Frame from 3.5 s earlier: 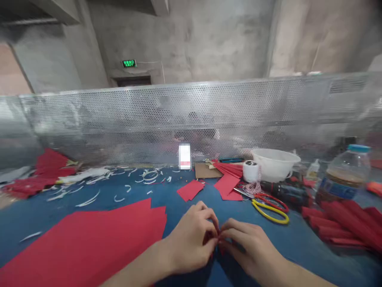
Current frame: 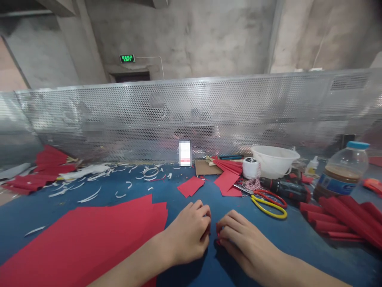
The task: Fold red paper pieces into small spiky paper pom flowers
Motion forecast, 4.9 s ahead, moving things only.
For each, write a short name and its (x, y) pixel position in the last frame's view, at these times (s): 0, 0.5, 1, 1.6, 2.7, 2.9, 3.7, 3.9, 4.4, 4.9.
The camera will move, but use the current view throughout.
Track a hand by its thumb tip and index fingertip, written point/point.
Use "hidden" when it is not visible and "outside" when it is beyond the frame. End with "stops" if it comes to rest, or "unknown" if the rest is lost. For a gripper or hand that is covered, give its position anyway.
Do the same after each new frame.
spiky red paper flower: (205, 229) (206, 231) (206, 232) (204, 228) (204, 223) (204, 222) (209, 220) (210, 222) (212, 224) (214, 222)
small folded red paper triangle: (218, 239) (218, 229) stops
small folded red paper triangle: hidden hidden hidden (227, 218) (218, 226) (216, 226) (215, 222) (217, 223) stops
left hand: (207, 233)/(209, 236) (209, 230)/(212, 235) (209, 231)/(213, 235) (208, 229)/(211, 232) (202, 229)/(215, 221) (205, 227)/(215, 223) (213, 230)/(215, 221) (211, 228)/(216, 220) (210, 226)/(222, 222) (212, 227)/(218, 219)

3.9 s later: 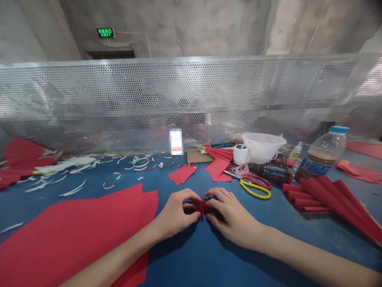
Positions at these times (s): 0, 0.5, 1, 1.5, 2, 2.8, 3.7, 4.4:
spiky red paper flower: (199, 206) (201, 209) (203, 207) (202, 206) (201, 210) (204, 213) (199, 208) (202, 208)
small folded red paper triangle: (206, 207) (206, 208) (209, 208) (209, 207) (210, 208) (215, 207) (217, 197) (214, 199)
left hand: (200, 213)/(206, 205) (200, 211)/(211, 206) (201, 212)/(207, 204) (202, 212)/(207, 204) (208, 212)/(209, 209) (209, 211)/(210, 211) (205, 201)/(201, 203) (205, 201)/(203, 201)
right hand: (211, 214)/(206, 211) (209, 215)/(206, 209) (207, 216)/(206, 209) (213, 215)/(206, 208) (215, 214)/(208, 208) (216, 212)/(215, 211) (216, 199)/(215, 196) (217, 198)/(213, 197)

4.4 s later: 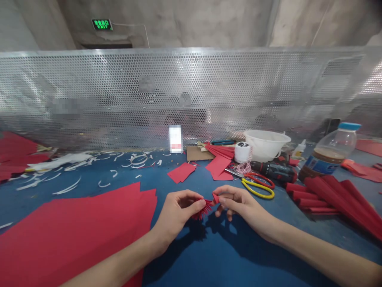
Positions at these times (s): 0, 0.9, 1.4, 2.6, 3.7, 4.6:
small folded red paper triangle: (215, 199) (216, 204) (215, 211) (215, 210) (213, 207) (214, 204)
left hand: (206, 201)/(203, 201) (207, 205)/(209, 203) (211, 215)/(213, 210) (211, 215)/(211, 212) (210, 208)/(208, 204) (210, 205)/(208, 201)
right hand: (218, 198)/(214, 197) (217, 210)/(220, 206) (217, 217)/(219, 208) (217, 214)/(220, 209) (215, 210)/(214, 209) (219, 207)/(211, 201)

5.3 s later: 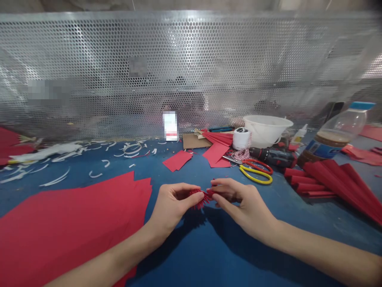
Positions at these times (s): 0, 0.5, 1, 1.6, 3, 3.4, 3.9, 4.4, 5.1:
spiky red paper flower: (201, 199) (202, 202) (201, 207) (202, 211) (200, 209) (207, 204) (209, 202) (205, 205) (206, 197)
left hand: (206, 195)/(203, 190) (207, 196)/(204, 193) (205, 196)/(207, 200) (206, 200)/(207, 206) (205, 196)/(206, 199) (202, 195)/(203, 191) (206, 194)/(208, 198) (203, 193)/(206, 198) (206, 194)/(200, 185)
right hand: (215, 197)/(210, 187) (216, 198)/(209, 189) (215, 200)/(211, 196) (213, 195)/(209, 195) (212, 198)/(209, 198) (213, 191)/(214, 192) (213, 194)/(214, 194) (215, 200)/(217, 198) (215, 194)/(217, 192)

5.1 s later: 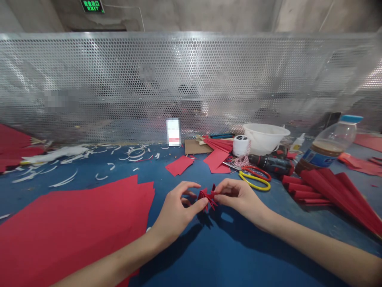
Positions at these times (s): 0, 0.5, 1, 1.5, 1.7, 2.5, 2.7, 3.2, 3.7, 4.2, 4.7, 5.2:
spiky red paper flower: (207, 201) (208, 205) (207, 208) (209, 208) (209, 208) (211, 208) (208, 207) (209, 207) (210, 205) stops
small folded red paper triangle: (212, 196) (212, 197) (212, 204) (214, 205) (213, 205) hidden hidden hidden hidden hidden hidden hidden
left hand: (206, 198)/(202, 189) (207, 197)/(207, 198) (208, 201)/(210, 201) (208, 201)/(216, 202) (209, 202)/(217, 204) (210, 209)/(218, 206) (205, 206)/(219, 199) (210, 212)/(206, 211) (209, 212)/(202, 215) (206, 205)/(208, 207) (207, 207)/(211, 207) (211, 209)/(214, 204)
right hand: (215, 198)/(217, 196) (214, 199)/(215, 200) (217, 208)/(217, 207) (221, 208)/(220, 208) (222, 207)/(221, 208) (223, 212)/(223, 212) (224, 210)/(220, 210) (216, 209)/(210, 201) (215, 210)/(205, 201) (216, 209)/(210, 206) (217, 206)/(211, 206) (216, 197)/(213, 205)

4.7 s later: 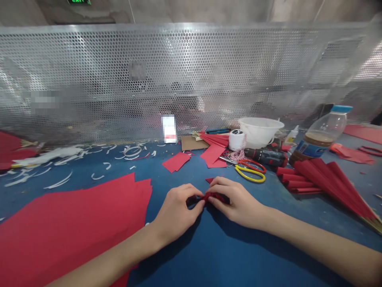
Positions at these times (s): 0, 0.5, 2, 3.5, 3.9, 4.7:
right hand: (213, 200)/(208, 199) (211, 191)/(209, 198) (210, 194)/(210, 203) (210, 193)/(207, 198) (210, 195)/(205, 198) (214, 201)/(208, 195)

